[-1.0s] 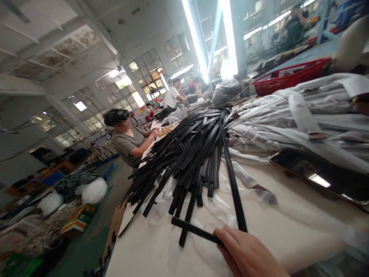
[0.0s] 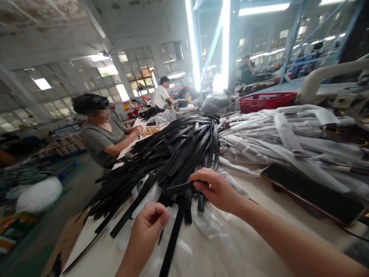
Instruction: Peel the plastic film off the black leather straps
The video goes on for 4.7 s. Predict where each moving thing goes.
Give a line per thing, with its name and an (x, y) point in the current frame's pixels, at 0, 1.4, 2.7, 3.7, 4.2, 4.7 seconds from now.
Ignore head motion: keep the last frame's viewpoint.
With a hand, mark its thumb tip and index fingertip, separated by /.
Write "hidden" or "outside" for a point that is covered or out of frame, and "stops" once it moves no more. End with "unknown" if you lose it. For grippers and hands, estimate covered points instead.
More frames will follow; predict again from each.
black leather strap: (183, 187) (182, 227) (183, 235) (192, 235) outside hidden
clear plastic film sleeve: (165, 214) (172, 234) (173, 250) (185, 243) outside hidden
left hand: (169, 212)/(166, 220) (164, 234)/(167, 238) (173, 248)/(171, 257) (186, 243)/(184, 245) outside unknown
right hand: (195, 184)/(192, 186) (186, 228)/(190, 221) (187, 233)/(190, 225) (191, 237)/(184, 233) (192, 253)/(182, 237) (189, 227)/(182, 215)

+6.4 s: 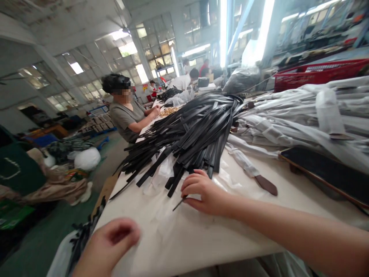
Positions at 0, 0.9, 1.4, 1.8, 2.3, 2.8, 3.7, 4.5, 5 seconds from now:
black leather strap: (181, 202) (188, 184) (192, 193) (186, 203) (182, 211) (190, 210) (186, 215) (190, 219) outside
clear plastic film sleeve: (135, 239) (179, 187) (182, 198) (175, 213) (164, 228) (170, 238) (173, 233) (182, 240) outside
left hand: (148, 218)/(144, 221) (185, 189)/(181, 180) (185, 197)/(184, 183) (175, 211)/(178, 195) (168, 225)/(167, 205) (176, 218)/(173, 196) (179, 214)/(177, 195) (187, 201)/(182, 190) unknown
right hand: (185, 202)/(183, 201) (195, 185)/(202, 189) (200, 192)/(199, 190) (194, 201)/(195, 198) (195, 200)/(201, 201) (200, 202)/(203, 199) (195, 208)/(197, 207) (195, 213)/(200, 212) (192, 217)/(195, 223)

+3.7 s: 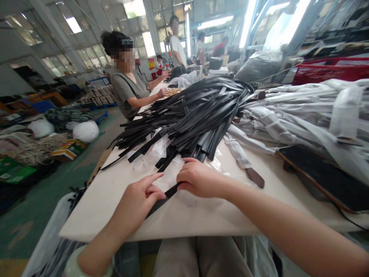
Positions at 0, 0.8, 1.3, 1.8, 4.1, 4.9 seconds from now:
black leather strap: (170, 193) (173, 197) (83, 234) outside hidden hidden
black leather strap: hidden hidden hidden hidden (161, 212) (165, 201)
clear plastic film sleeve: (155, 207) (162, 214) (69, 251) outside hidden hidden
clear plastic film sleeve: hidden hidden hidden hidden (108, 261) (136, 232)
left hand: (162, 191)/(165, 174) (173, 181)/(170, 171) unknown
right hand: (180, 188)/(182, 188) (179, 193)/(184, 192) (174, 196)/(177, 201) (178, 182)/(180, 185) (167, 217)/(172, 212) (177, 194)/(181, 197)

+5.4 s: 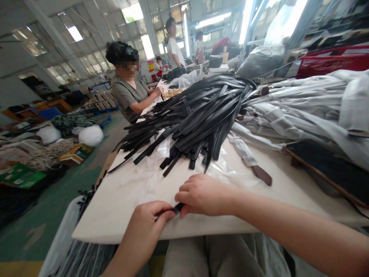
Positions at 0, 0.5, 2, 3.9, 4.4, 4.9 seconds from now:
black leather strap: (179, 208) (180, 208) (186, 209) hidden hidden hidden
clear plastic film sleeve: (165, 217) (161, 227) (173, 231) hidden hidden hidden
left hand: (169, 211)/(174, 217) (167, 223)/(169, 225) (178, 221)/(179, 225) unknown
right hand: (181, 209)/(186, 199) (189, 207)/(193, 199) (197, 203)/(198, 198) (198, 158)/(188, 151) unknown

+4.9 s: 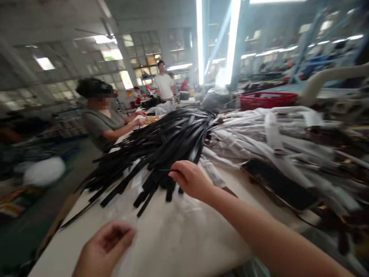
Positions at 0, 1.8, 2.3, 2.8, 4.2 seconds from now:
black leather strap: (170, 171) hidden hidden (147, 246) (162, 254)
clear plastic film sleeve: (128, 242) hidden hidden (115, 242) outside

